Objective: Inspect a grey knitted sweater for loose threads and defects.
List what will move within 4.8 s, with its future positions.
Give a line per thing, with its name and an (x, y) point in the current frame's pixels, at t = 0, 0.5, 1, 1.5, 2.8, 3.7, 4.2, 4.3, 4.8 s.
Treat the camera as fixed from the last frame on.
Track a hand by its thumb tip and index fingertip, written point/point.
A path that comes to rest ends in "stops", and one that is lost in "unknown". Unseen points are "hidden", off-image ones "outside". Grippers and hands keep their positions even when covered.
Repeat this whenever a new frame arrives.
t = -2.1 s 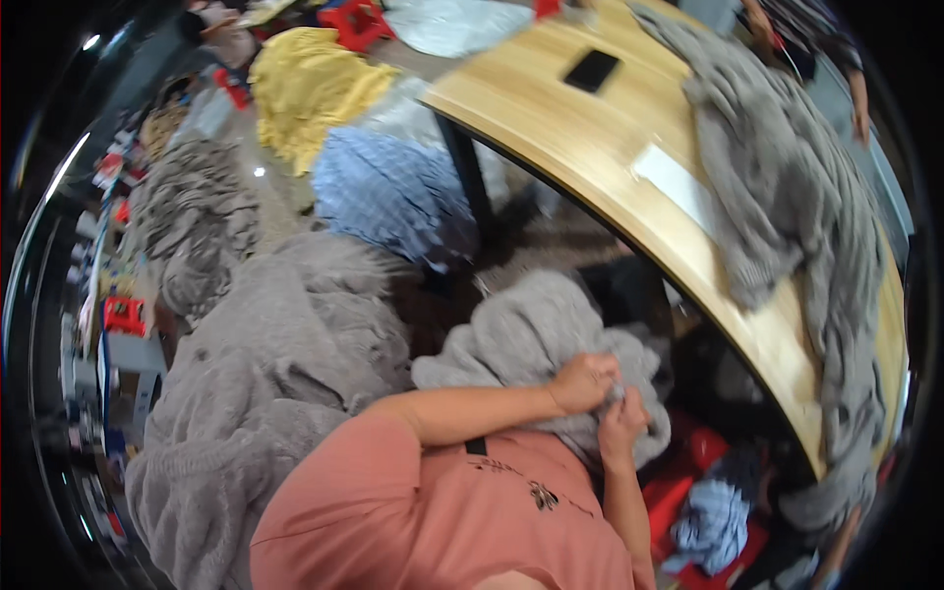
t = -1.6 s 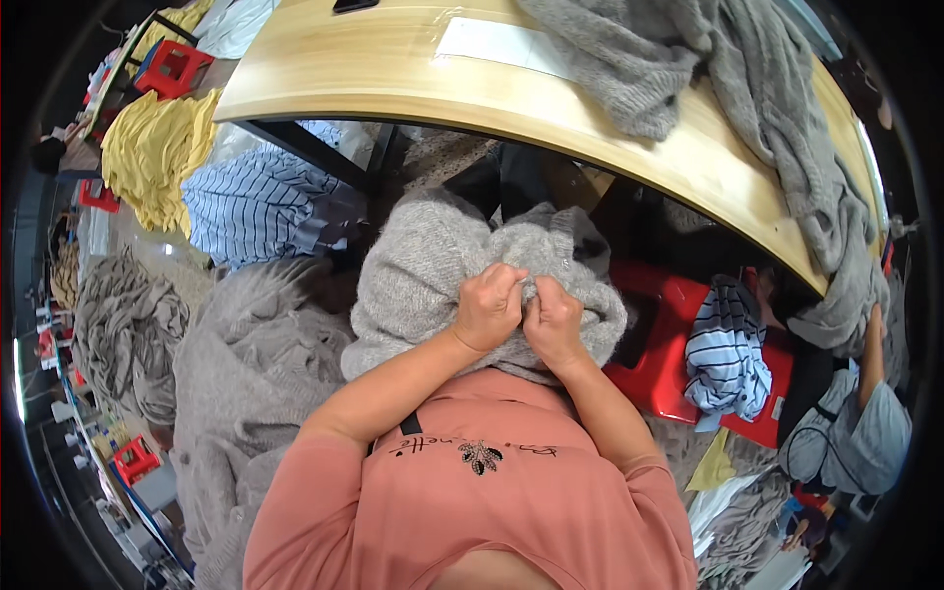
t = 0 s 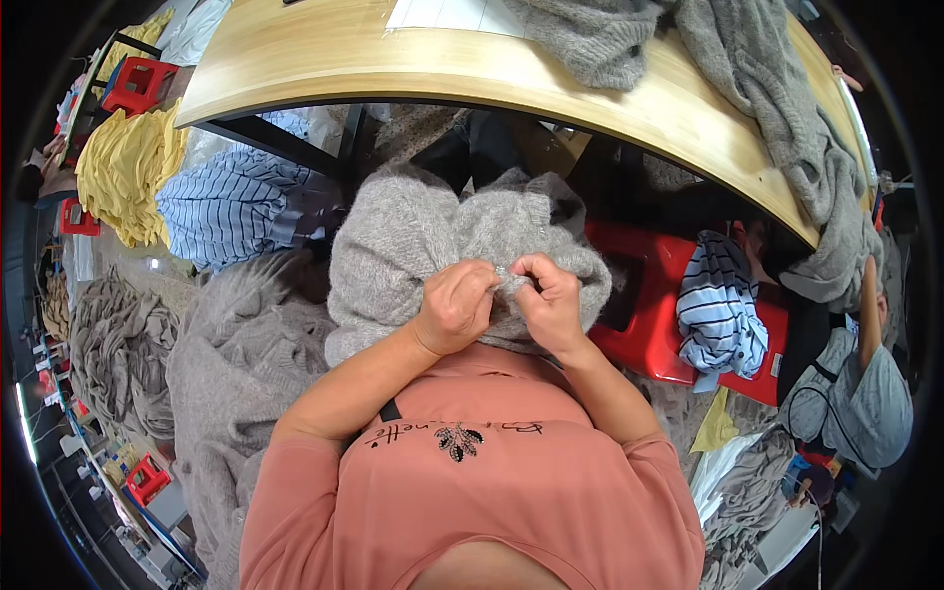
grey knitted sweater: (454, 257) (455, 257) (400, 270) (398, 271) (401, 264) (403, 261) (408, 263) (409, 262) (471, 269)
left hand: (485, 282)/(492, 280) (481, 289)/(491, 285) (512, 292)/(497, 282) (501, 297)/(496, 289) (491, 290)/(492, 279) (509, 285)/(512, 279) (494, 249)/(502, 244) (490, 245)/(498, 240) (427, 212)/(424, 199)
right hand: (520, 288)/(513, 275) (514, 283)/(505, 266) (608, 305)/(606, 292) (548, 305)/(542, 282) (519, 285)/(512, 280) (517, 280)/(517, 280) (544, 291)/(555, 269) (559, 283)/(562, 258) (583, 274)/(582, 255)

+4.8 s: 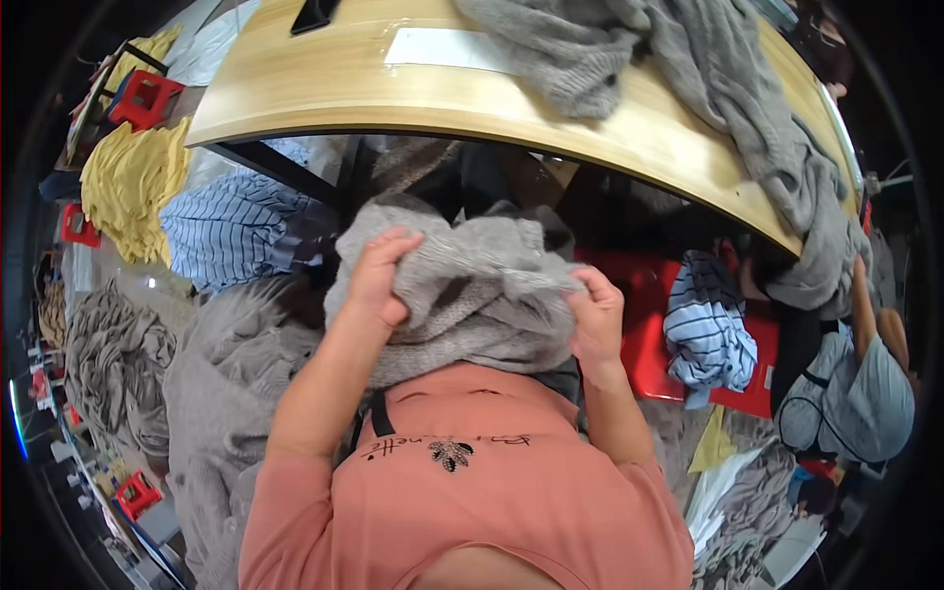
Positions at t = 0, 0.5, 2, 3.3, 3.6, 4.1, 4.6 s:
grey knitted sweater: (460, 289) (464, 287) (439, 266) (444, 267) (442, 268) (443, 266) (443, 249)
left hand: (420, 236)/(417, 225) (466, 260)/(465, 255) (485, 287)/(495, 272) (478, 292)/(481, 285) (486, 297)/(484, 293) (485, 297)/(487, 286) (515, 278)/(505, 265)
right hand: (567, 293)/(565, 275) (537, 327)/(523, 311) (511, 285)/(494, 265) (505, 302)/(496, 299) (507, 288)/(503, 284) (511, 292)/(503, 284) (474, 372)/(466, 361)

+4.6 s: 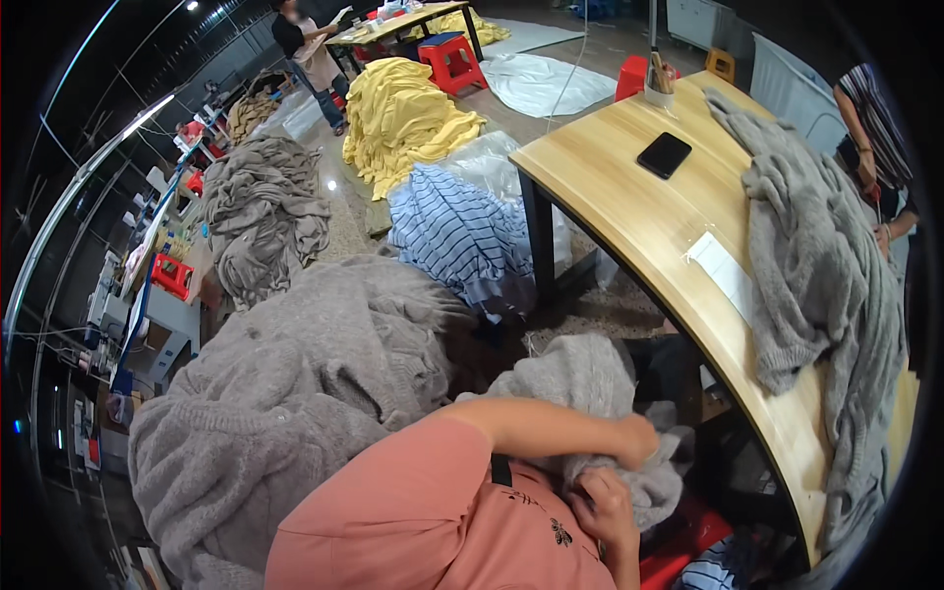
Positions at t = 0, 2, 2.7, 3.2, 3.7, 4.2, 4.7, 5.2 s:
grey knitted sweater: (587, 395) (313, 400) (230, 413) (198, 408) (418, 311) stops
grey knitted sweater: (791, 283) (791, 283) (791, 283) (791, 283) (791, 283) (791, 283) (791, 283) (790, 321)
left hand: (643, 459)/(644, 445) (303, 396)/(295, 372) unknown

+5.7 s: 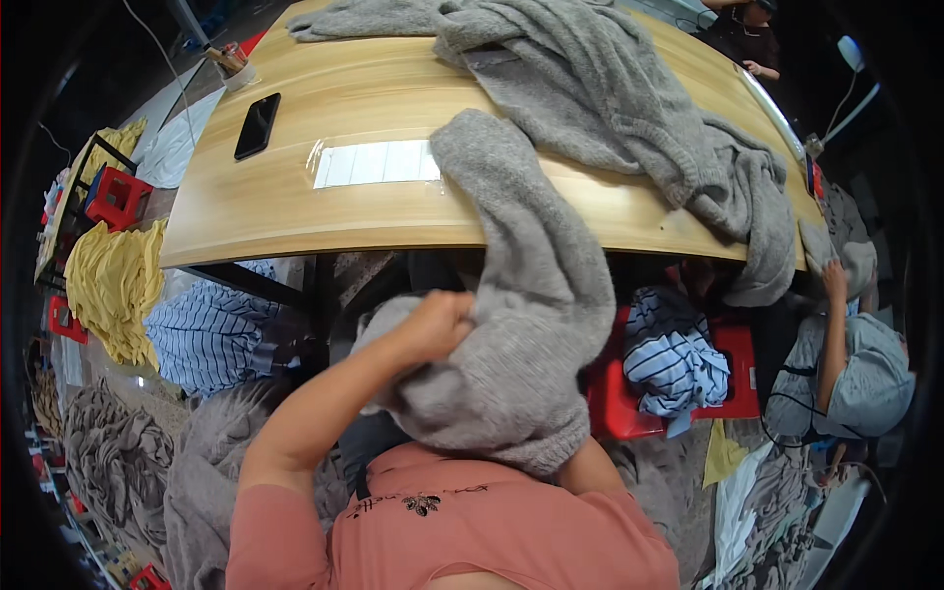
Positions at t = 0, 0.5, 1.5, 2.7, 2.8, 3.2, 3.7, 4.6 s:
grey knitted sweater: (504, 324) (426, 355) (431, 368) (417, 378) (416, 378) (431, 378) (389, 384) (396, 374)
left hand: (468, 323)/(478, 296) (275, 428)/(282, 423) (314, 409)/(320, 401) (465, 447)/(472, 442) (451, 438)/(457, 433) (336, 426)/(344, 415) (480, 439)/(494, 429) (439, 372)/(449, 369)
right hand: (496, 351)/(494, 330) (425, 388)/(411, 365) (593, 355)/(591, 347) (539, 368)/(549, 341) (539, 371)/(542, 351) (586, 306)/(562, 295) (490, 367)/(497, 374) (456, 395)/(449, 385)

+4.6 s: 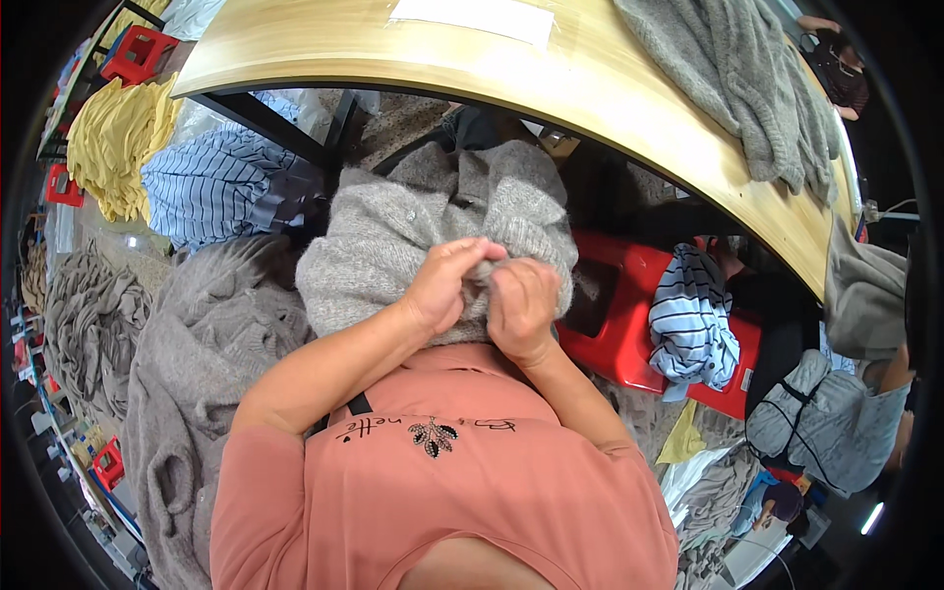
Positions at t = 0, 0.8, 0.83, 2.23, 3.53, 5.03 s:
grey knitted sweater: (435, 243) (434, 286) (427, 288) (425, 275) (474, 267) (441, 265)
left hand: (491, 252)/(501, 253) (285, 333)/(276, 342) (271, 372)/(264, 378) (360, 375)/(367, 368) (521, 160)/(526, 157) (521, 280)/(519, 280)
right hand: (503, 284)/(501, 270) (533, 303)/(531, 293) (518, 311)/(515, 299) (501, 240)/(507, 202) (593, 310)/(604, 258) (532, 316)/(530, 299)

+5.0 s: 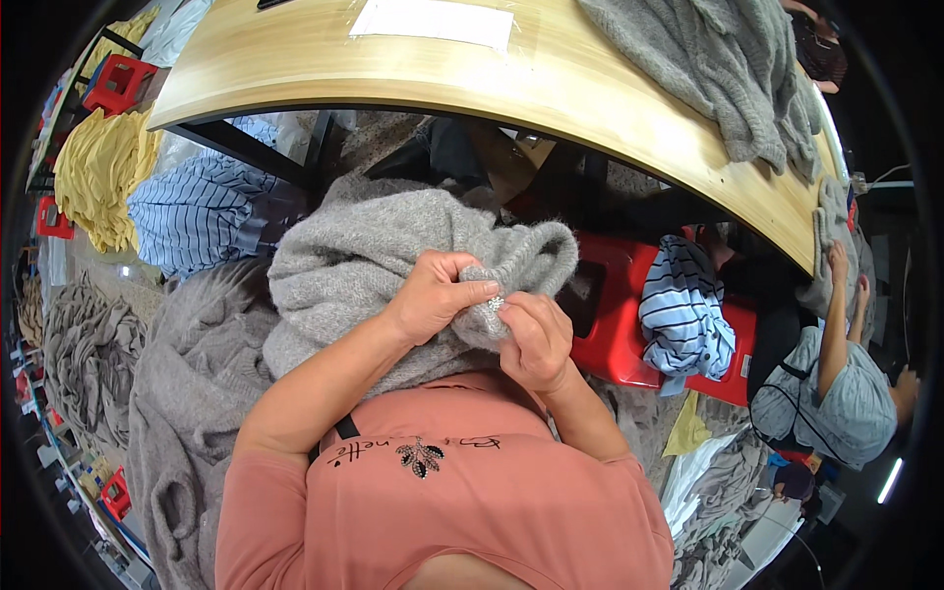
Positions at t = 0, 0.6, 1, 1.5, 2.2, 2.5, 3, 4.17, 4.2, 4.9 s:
left hand: (495, 289)/(493, 289) (470, 291)/(484, 280) (453, 281)/(475, 267) (487, 249)/(492, 237) (494, 217)/(483, 225) (475, 215)/(450, 228) (481, 224)/(470, 235) (435, 267)/(435, 260) (441, 267)/(441, 260) (480, 292)/(486, 287)
right hand: (509, 324)/(504, 308) (505, 304)/(496, 282) (497, 289)/(490, 272) (535, 260)/(531, 239) (544, 275)/(534, 246) (512, 296)/(551, 257) (511, 270)/(522, 255) (565, 307)/(568, 293) (554, 315)/(554, 300) (511, 327)/(507, 318)

